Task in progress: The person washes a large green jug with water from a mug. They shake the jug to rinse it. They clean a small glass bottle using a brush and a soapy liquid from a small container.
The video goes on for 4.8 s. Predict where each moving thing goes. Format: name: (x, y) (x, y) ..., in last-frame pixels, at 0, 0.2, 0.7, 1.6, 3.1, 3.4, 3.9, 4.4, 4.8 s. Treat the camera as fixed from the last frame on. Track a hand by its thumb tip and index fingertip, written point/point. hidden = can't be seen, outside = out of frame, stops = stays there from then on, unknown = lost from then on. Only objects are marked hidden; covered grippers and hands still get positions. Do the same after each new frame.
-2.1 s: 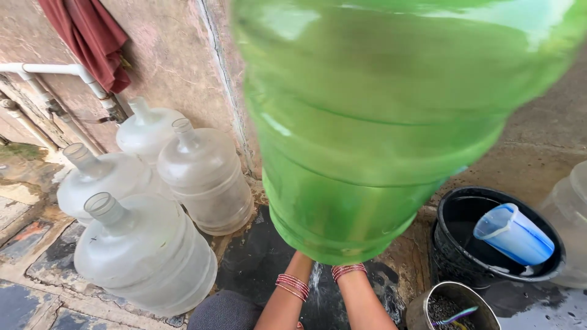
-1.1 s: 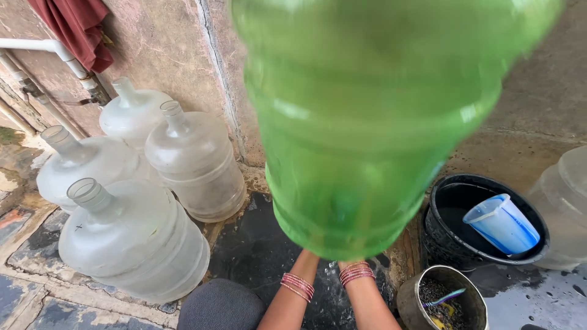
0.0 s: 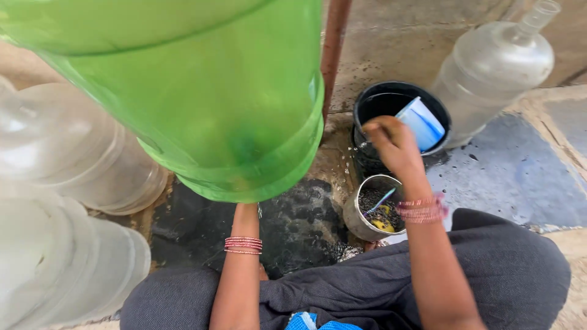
large green plastic jug: (202, 87) (215, 77) (366, 60) outside (325, 20) (293, 33) (396, 22) (236, 64) (347, 18)
left hand: (270, 155)/(263, 147) (273, 155)/(267, 145) (260, 163)/(265, 153) (156, 91)/(165, 53) (214, 115)/(227, 66) (110, 110)/(157, 66) (190, 138)/(221, 80) (149, 137)/(174, 99) (161, 131)/(198, 87)
right hand: (369, 131)/(364, 130) (370, 186)/(382, 175) (317, 177)/(323, 161) (288, 163)/(302, 128) (319, 155)/(319, 131) (313, 151)/(311, 124) (314, 167)/(315, 144) (315, 159)/(317, 137) (317, 156)/(318, 136)

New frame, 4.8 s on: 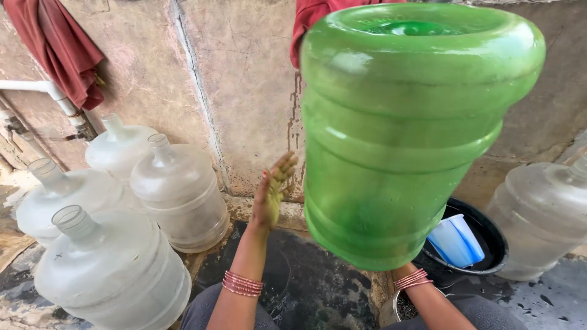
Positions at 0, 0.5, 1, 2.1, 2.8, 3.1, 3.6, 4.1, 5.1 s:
large green plastic jug: (399, 133) (361, 139) (304, 133) (297, 143) (407, 125) (386, 117) (326, 129) (326, 138) (394, 142)
left hand: (266, 173)/(289, 155) (249, 171)/(282, 154) (244, 172)/(261, 153) (241, 167)/(260, 154) (329, 209)/(347, 222) (331, 206)/(347, 216) (340, 217)/(347, 222) (338, 221)/(343, 224) (259, 160)/(291, 153)
right hand: (360, 232)/(363, 216) (348, 237)/(350, 219) (355, 224)/(356, 205) (345, 228)/(344, 212) (354, 211)/(354, 209) (351, 220)/(349, 215) (339, 224)/(341, 220) (338, 221)/(340, 221) (359, 224)/(360, 217)

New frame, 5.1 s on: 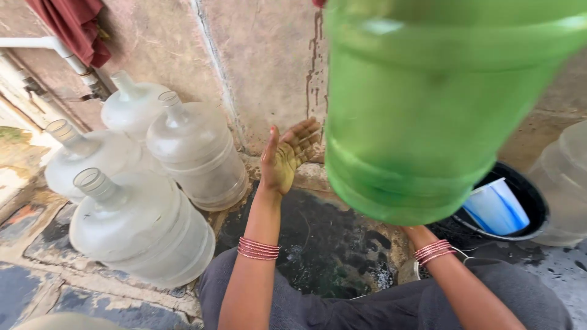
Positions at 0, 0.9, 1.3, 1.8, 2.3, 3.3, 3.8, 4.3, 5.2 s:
large green plastic jug: (427, 105) (445, 118) (308, 105) outside outside (562, 256) stops
large clear plastic jug: (142, 229) (142, 229) (142, 229) (142, 229) (142, 229) (142, 229) (142, 229) (244, 189) (330, 201)
left hand: (272, 129)/(308, 120) (263, 133)/(298, 112) (273, 150)/(295, 131) (428, 249)/(446, 179) (348, 222)/(344, 192) (233, 228)/(212, 212) unknown
right hand: (381, 195)/(382, 188) (381, 198)/(385, 183) (371, 211)/(373, 183) outside outside outside unknown

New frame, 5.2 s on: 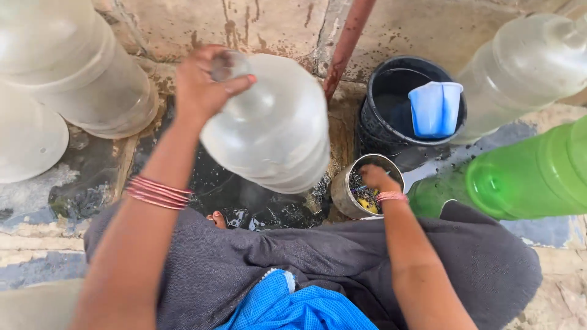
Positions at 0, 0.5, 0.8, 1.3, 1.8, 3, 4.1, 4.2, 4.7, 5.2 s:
large clear plastic jug: (268, 124) (291, 130) (298, 130) (303, 128) (304, 131) (298, 142) (298, 152) stops
handful of dark gravel: hidden hidden hidden hidden (350, 182) (406, 180) (369, 81) (367, 79) (350, 81) (356, 86)
left hand: (248, 81)/(227, 56) (309, 99)/(286, 67) (326, 103)/(300, 66) (329, 108)/(303, 68) (332, 110)/(308, 72) (337, 119)/(317, 79) (347, 131)/(335, 88) (346, 131)/(338, 92) stops
right hand: (360, 177)/(356, 175) (355, 185)/(359, 185) (342, 183)/(349, 173) (331, 184)/(330, 183) (355, 173)/(348, 173) (415, 173)/(415, 168) (387, 58)/(378, 56) (383, 59)/(372, 57) (365, 66)/(352, 68) (372, 60)/(361, 69)

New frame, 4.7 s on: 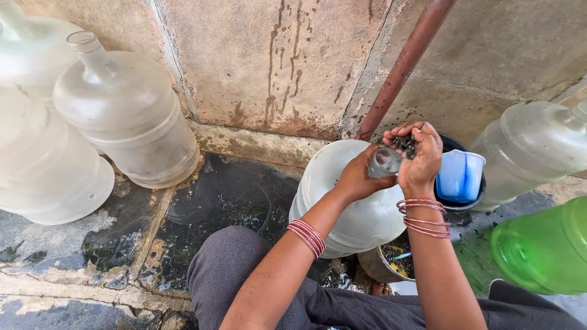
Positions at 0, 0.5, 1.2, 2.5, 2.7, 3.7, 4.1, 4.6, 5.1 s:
large clear plastic jug: (349, 200) (347, 198) (345, 182) (347, 183) (344, 184) (341, 187) (342, 193) stops
handful of dark gravel: hidden hidden hidden (401, 239) (403, 243) (402, 242) (428, 181) (386, 132) (382, 129)
left hand: (395, 182)/(385, 149) (394, 181)/(385, 152) (377, 169)/(364, 138) (376, 160)/(364, 137) (375, 161)/(364, 135) (375, 161)/(362, 136) (378, 170)/(365, 142) stops
right hand: (418, 132)/(407, 134) (420, 128)/(410, 134) (386, 218)/(383, 220) (405, 228)/(401, 229) (405, 230)/(399, 227) (405, 228)/(403, 225) (438, 171)/(436, 167) (397, 116)/(388, 117) (389, 118)/(378, 125)

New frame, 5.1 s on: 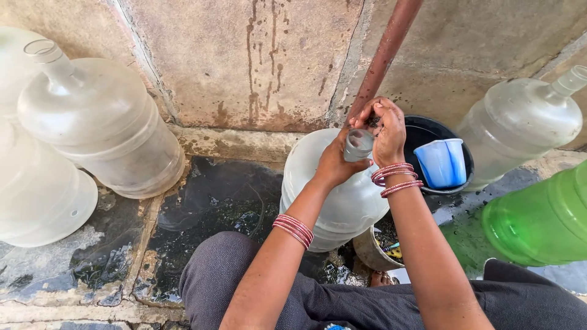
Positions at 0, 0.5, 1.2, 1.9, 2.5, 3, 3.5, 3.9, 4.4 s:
large clear plastic jug: (335, 190) (331, 187) (336, 179) (335, 180) (331, 176) (335, 185) (326, 183) (328, 182) (330, 182)
purple and teal toothbrush: (397, 234) (397, 234) (397, 234) (402, 230) (463, 132) (352, 163) (348, 166) (381, 151) (389, 154)
left hand: (371, 164)/(357, 130) (368, 161)/(350, 118) (368, 166)/(356, 129) (363, 153)/(345, 125) (364, 189)/(355, 160) (368, 195)/(363, 158) (357, 187)/(351, 162) (361, 187)/(351, 165) (363, 188)/(350, 164)
right hand: (379, 108)/(368, 116) (362, 119)/(357, 127) (442, 171)/(432, 180) (412, 227)/(409, 223) (462, 139)/(465, 126) (351, 164)/(355, 155) (347, 161)/(348, 160) (385, 135)/(381, 140) (397, 136)/(388, 138)

